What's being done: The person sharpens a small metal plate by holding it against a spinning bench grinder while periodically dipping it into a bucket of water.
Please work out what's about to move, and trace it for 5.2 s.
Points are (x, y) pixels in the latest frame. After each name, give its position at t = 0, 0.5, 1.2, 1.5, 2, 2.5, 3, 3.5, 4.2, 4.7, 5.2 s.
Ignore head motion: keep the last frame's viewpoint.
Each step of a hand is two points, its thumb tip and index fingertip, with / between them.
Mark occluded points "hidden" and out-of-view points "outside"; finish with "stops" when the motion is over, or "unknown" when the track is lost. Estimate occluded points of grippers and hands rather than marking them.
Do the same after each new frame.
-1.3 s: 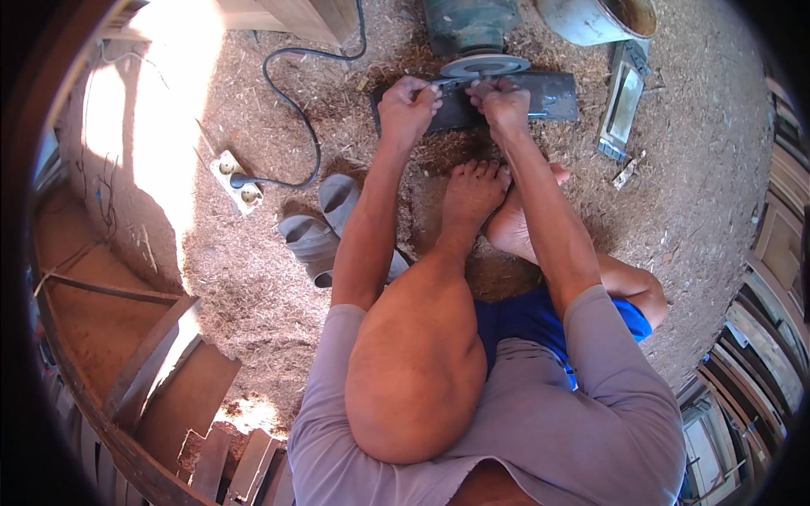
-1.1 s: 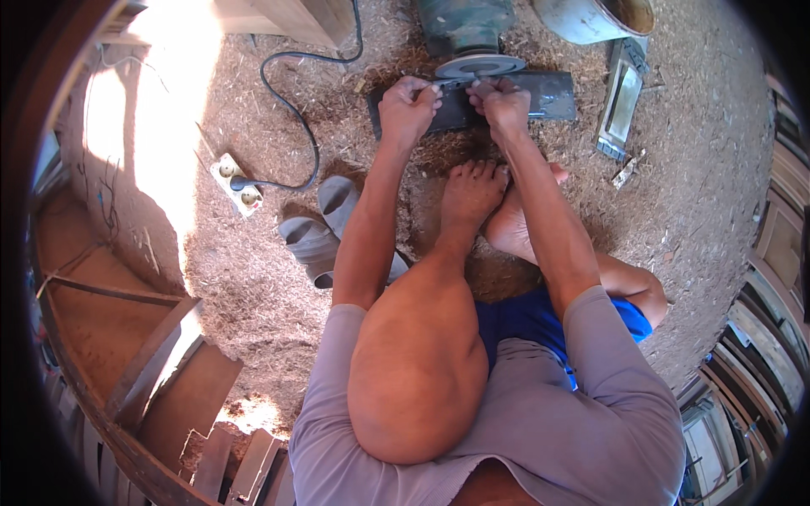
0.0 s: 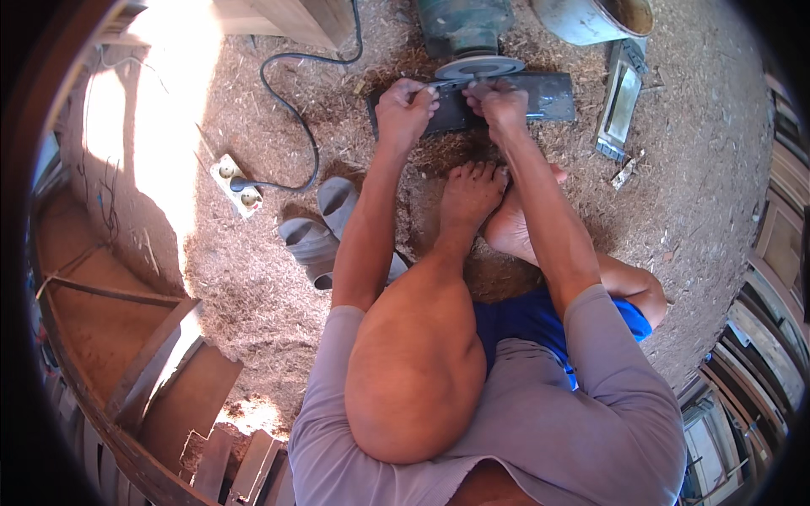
small flat metal plate: (452, 85) (458, 84) (467, 84) (465, 85) (465, 85) (460, 86) (485, 141) (514, 182) outside outside outside
left hand: (430, 89)/(429, 90) (438, 88)/(436, 89) (447, 88)/(445, 89) (446, 88)/(445, 89) (445, 86)/(443, 89) (443, 85)/(440, 87) (463, 127)/(464, 124) (499, 147)/(506, 141) (459, 166)/(466, 150) (424, 176)/(427, 159) (441, 173)/(444, 154)
right hand: (471, 83)/(471, 87) (479, 84)/(478, 86) (489, 83)/(489, 85) (487, 83)/(486, 85) (489, 86)/(486, 86) (485, 87)/(484, 85) (514, 144)/(500, 144) (536, 176)/(517, 169) outside/(622, 1) (589, 9)/(588, 11) outside

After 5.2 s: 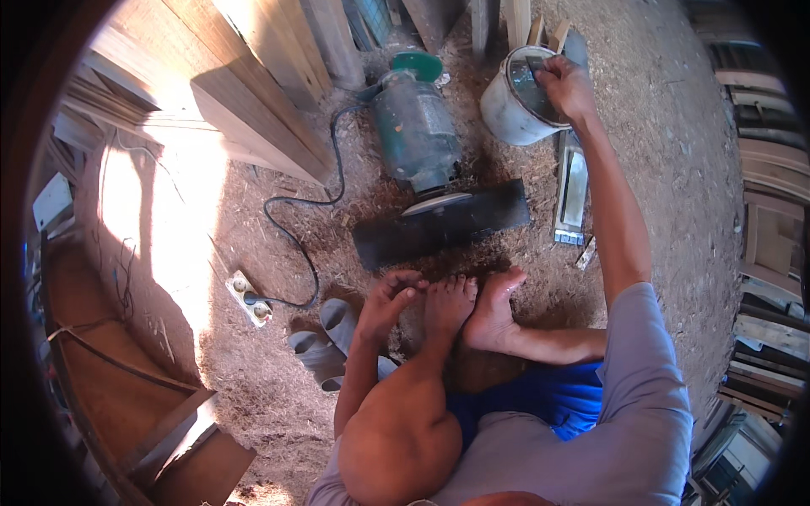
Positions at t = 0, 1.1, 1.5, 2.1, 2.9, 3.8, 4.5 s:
small flat metal plate: (538, 68) (480, 263) (472, 261) (469, 265) (458, 262) (448, 299) (448, 306)
left hand: (415, 294)/(417, 276) (487, 292)/(491, 245) (481, 281)/(479, 252) (483, 281)/(478, 258) (473, 280)/(464, 250) (423, 296)/(455, 280) (422, 294)/(446, 283)
right hand: (537, 72)/(543, 67) (489, 260)/(486, 265) (482, 257)/(476, 260) (485, 260)/(473, 264) (478, 263)/(471, 269) (464, 303)/(458, 296) (464, 307)/(456, 301)

